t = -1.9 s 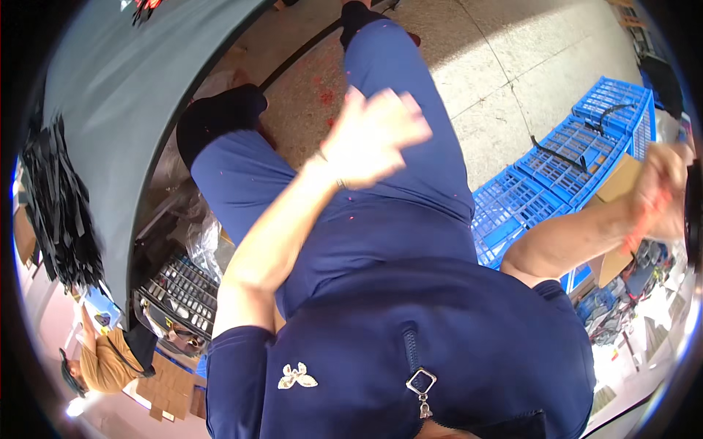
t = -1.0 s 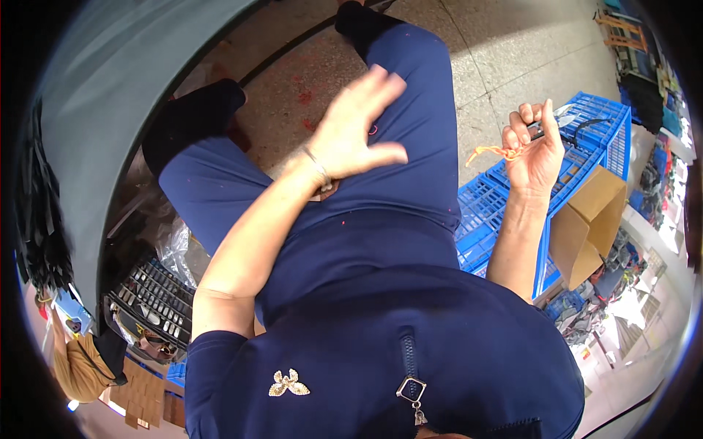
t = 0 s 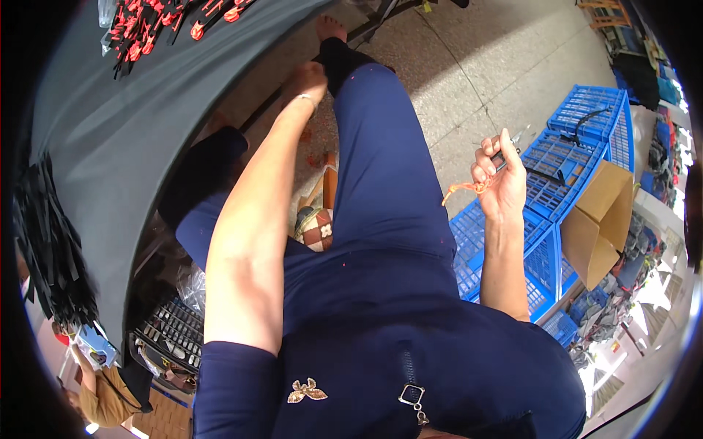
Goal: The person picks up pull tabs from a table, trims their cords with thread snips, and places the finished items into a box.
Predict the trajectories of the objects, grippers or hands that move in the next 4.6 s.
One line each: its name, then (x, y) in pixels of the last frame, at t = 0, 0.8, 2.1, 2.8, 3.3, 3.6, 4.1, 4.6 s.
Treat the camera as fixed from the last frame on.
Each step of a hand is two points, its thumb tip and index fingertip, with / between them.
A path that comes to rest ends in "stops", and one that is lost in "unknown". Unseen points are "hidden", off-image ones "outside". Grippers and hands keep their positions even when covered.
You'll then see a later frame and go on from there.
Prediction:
black thread snips with orange cord: (502, 156) (512, 140) (494, 151) (495, 158) (484, 147) (481, 146) (528, 174) (533, 325)
left hand: (334, 63)/(329, 64) (403, 255)/(433, 226) (303, 235)/(298, 225) (411, 184)/(415, 158) (170, 89)/(221, 55) (84, 209)/(93, 134) unknown
right hand: (508, 132)/(498, 148) (511, 118)/(498, 132) (479, 139)/(472, 137) (475, 151)/(471, 149) (462, 142)/(457, 141) (461, 143)/(455, 140) (534, 161)/(518, 176) (351, 12)/(355, 9)

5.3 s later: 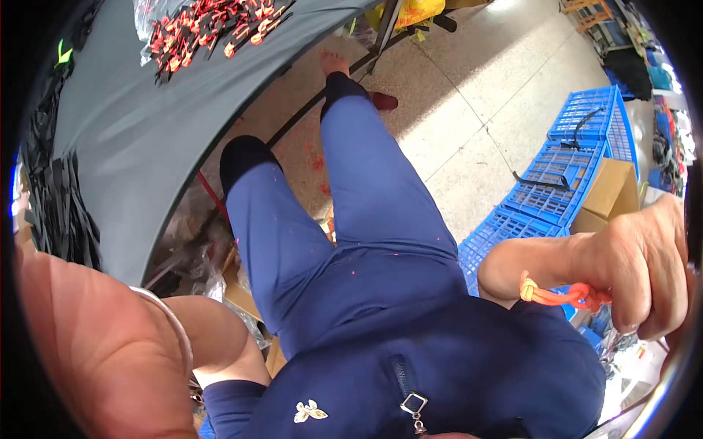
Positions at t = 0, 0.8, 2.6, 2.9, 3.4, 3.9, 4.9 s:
black thread snips with orange cord: (593, 299) (577, 286) (609, 236) (530, 77) (344, 155) (335, 150) (352, 148)
pile of black and orange pull tabs: (214, 31) (214, 31) (214, 31) (214, 31) (222, 26) (202, 61) (201, 72)
right hand: (325, 57)/(329, 51) (329, 62)/(335, 59) (531, 162)/(527, 156) (488, 86)/(469, 104) (349, 153)/(348, 149) (335, 146)/(342, 143) (346, 141)/(358, 142)

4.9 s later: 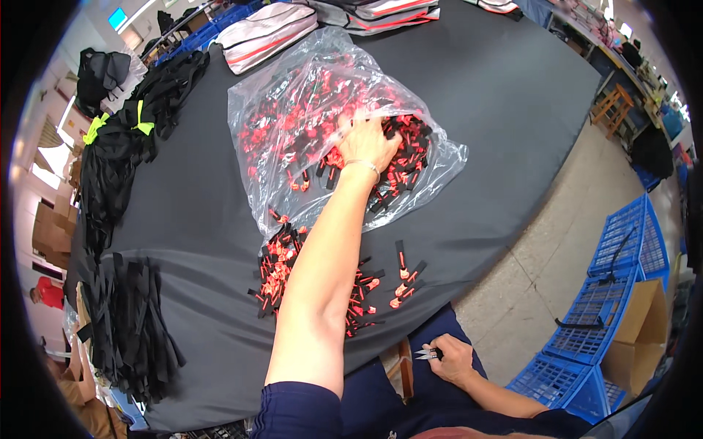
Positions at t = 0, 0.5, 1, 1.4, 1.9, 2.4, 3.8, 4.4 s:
black thread snips with orange cord: (432, 353) (426, 353) (435, 353) (429, 305) (405, 301) (386, 354) (423, 377) (421, 371)
pile of black and orange pull tabs: (308, 277) (308, 277) (322, 271) stops
handful of black and orange pull tabs: (368, 143) (341, 201) (333, 243) (326, 248) hidden hidden hidden hidden
black pull tab with orange cord: hidden hidden hidden hidden (303, 298) (354, 350) (395, 375) (397, 367)
left hand: (398, 137)/(381, 116) (368, 192)/(352, 175) (359, 243)/(350, 215) (341, 254)/(338, 229) (268, 272)/(311, 253) (318, 327)/(363, 299) (392, 386)/(394, 373) (393, 380)/(395, 366)
right hand: (427, 347)/(437, 349) (424, 345)/(433, 347) (424, 347)/(434, 349) (425, 302)/(430, 290) (382, 296)/(384, 287) (360, 352)/(363, 345) (423, 382)/(430, 371) (422, 375)/(429, 364)

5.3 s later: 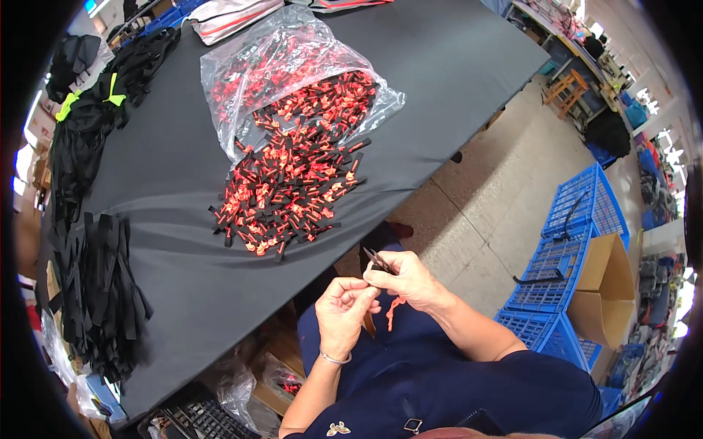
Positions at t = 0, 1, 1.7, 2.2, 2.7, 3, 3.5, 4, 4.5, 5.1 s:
black thread snips with orange cord: (380, 263) (372, 262) (379, 266) (380, 267) (380, 272) (381, 267) (384, 272) (382, 272) (364, 276) (375, 265)
black pull tab with orange cord: (370, 281) (358, 273) (348, 270) (354, 268) (359, 270) (362, 276) (360, 278) (361, 285) (347, 292) (273, 372)
left hand: (370, 290)/(363, 284) (356, 283)/(351, 275) (346, 279)/(352, 279) (352, 280)/(357, 278) (359, 283)/(362, 279) (361, 287)/(360, 274) (360, 289)/(359, 277) (360, 293)/(361, 283) (346, 302)/(348, 291) (275, 375)/(276, 370)
right hand: (366, 276)/(368, 279) (364, 274)/(366, 277) (377, 275)/(382, 257) (378, 276)/(383, 260) (378, 279)/(385, 265) (379, 276)/(385, 259) (380, 279)/(388, 265) (378, 281)/(385, 270) (368, 280)/(369, 273) (372, 269)/(371, 257)

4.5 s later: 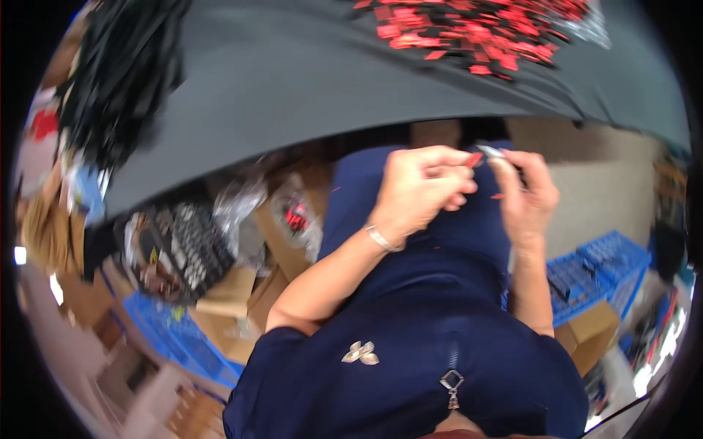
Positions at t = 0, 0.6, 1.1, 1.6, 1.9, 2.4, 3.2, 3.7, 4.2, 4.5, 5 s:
black thread snips with orange cord: (498, 157) (506, 154) (506, 160) (505, 148) (513, 146) (505, 122) (514, 159) (511, 158) (511, 160) (507, 162) (504, 163)
black pull tab with orange cord: (472, 160) (296, 198) hidden hidden hidden hidden hidden hidden hidden hidden hidden
black pull tab with orange cord: hidden hidden hidden hidden outside (478, 146) (487, 144) (487, 145) (488, 148) (487, 150) (479, 158)
left hand: (467, 171)/(471, 159) (296, 202)/(300, 196) (274, 211)/(268, 199) (438, 31)/(454, 18) outside (486, 129)/(475, 94) (484, 156)/(481, 152) (485, 155)/(482, 151) (486, 158)/(483, 159) (486, 161)/(485, 161) (481, 165)/(478, 154)
right hand: (498, 164)/(506, 158) (502, 155)/(507, 143) (498, 157)/(498, 149) (504, 156)/(504, 148) (514, 153)/(512, 145) (492, 118)/(484, 119) (506, 166)/(530, 153) (504, 165)/(524, 152) (503, 167)/(522, 152) (502, 167)/(518, 159) (487, 154)/(489, 159)

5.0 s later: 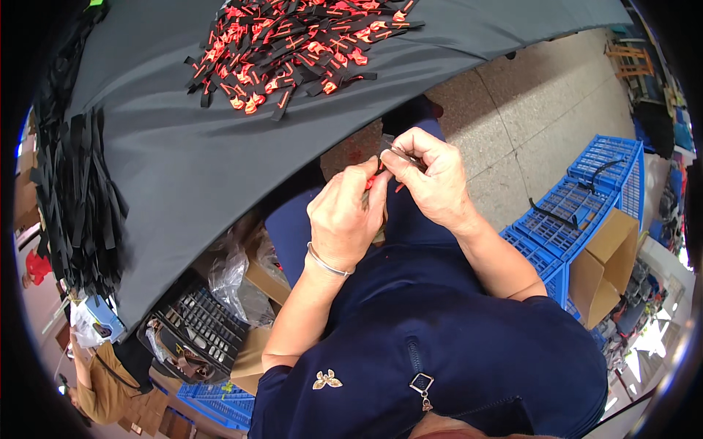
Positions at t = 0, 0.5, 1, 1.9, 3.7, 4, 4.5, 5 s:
black thread snips with orange cord: (408, 157) (432, 140) (405, 150) (417, 143) (387, 142) (384, 142) (390, 145) (398, 147)
black pull tab with orange cord: (378, 167) (365, 156) (374, 156) (262, 252) hidden hidden hidden hidden
black pull tab with orange cord: hidden hidden hidden hidden (321, 127) (351, 135) (363, 136) (377, 143)
left hand: (384, 172)/(373, 165) (365, 169)/(371, 163) (371, 170)/(374, 156) (262, 260)/(264, 252) (306, 151)/(318, 139) (335, 163)/(345, 151) (345, 159)/(357, 150) (362, 161)/(369, 151)
right hand: (384, 158)/(390, 160) (407, 138)/(411, 141) (401, 157)/(413, 150) (415, 149)/(413, 136) (376, 157)/(387, 132) (379, 154)/(391, 129) (383, 159)/(397, 136) (392, 157)/(401, 138)

